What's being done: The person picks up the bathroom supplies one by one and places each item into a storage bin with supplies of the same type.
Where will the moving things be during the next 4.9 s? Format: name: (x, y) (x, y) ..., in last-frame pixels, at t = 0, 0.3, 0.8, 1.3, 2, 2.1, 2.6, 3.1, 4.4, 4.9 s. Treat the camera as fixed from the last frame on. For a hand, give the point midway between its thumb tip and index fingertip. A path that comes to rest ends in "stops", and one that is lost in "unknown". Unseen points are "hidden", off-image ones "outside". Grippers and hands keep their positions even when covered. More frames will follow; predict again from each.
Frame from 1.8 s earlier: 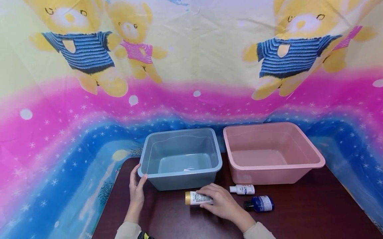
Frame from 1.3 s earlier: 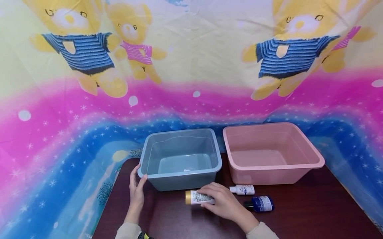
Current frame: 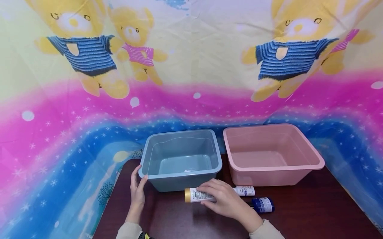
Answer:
white bottle with gold cap: (200, 195) (198, 194) (197, 190) (195, 185) (195, 178) (195, 177) (195, 172) (195, 167) (194, 158) (194, 156)
right hand: (200, 197) (199, 196) (197, 191) (195, 188) (196, 181) (196, 180) (197, 175) (197, 169) (196, 160) (195, 158)

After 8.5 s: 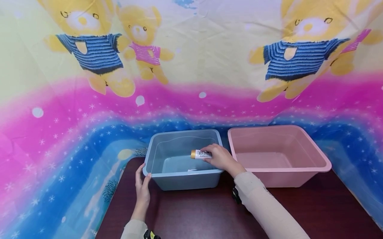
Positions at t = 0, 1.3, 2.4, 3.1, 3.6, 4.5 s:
white bottle with gold cap: (202, 155) (200, 168) stops
left hand: (148, 169) (148, 169) (148, 169) (148, 169) (147, 168) (145, 178)
right hand: (204, 156) (205, 153) (208, 157) (210, 166) (214, 173) (225, 179)

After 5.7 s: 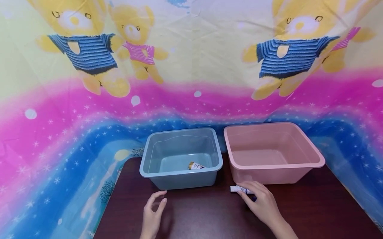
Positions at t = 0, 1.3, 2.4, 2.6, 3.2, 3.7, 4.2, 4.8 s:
left hand: (167, 195) (191, 199) (214, 201) (220, 202) (230, 196) (234, 187) (234, 180) (236, 172)
right hand: (240, 189) (262, 199) (275, 201) (277, 201) (283, 203) (286, 202) (284, 202) (283, 205)

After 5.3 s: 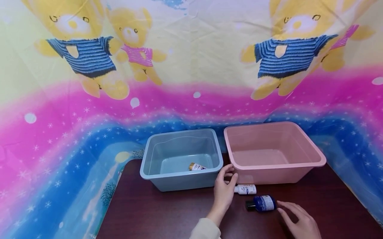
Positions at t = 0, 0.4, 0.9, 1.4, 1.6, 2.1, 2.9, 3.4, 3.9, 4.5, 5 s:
right hand: (281, 206) (278, 208) (276, 208) (275, 207) (275, 206) (271, 203) (264, 201) (262, 202) (260, 205) stops

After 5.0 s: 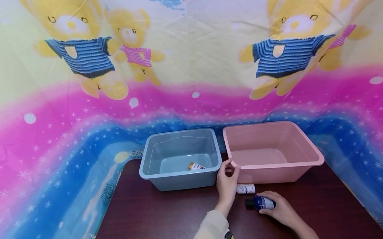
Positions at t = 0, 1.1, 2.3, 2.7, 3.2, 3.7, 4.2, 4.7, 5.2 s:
dark blue bottle with black cap: (262, 203) (269, 201) (278, 197) (280, 193) (282, 189) (284, 186) (284, 184) (283, 181) (284, 176)
right hand: (260, 204) (267, 202) (277, 196) (277, 193) (280, 189) (282, 186) (282, 184) (282, 181) (282, 177)

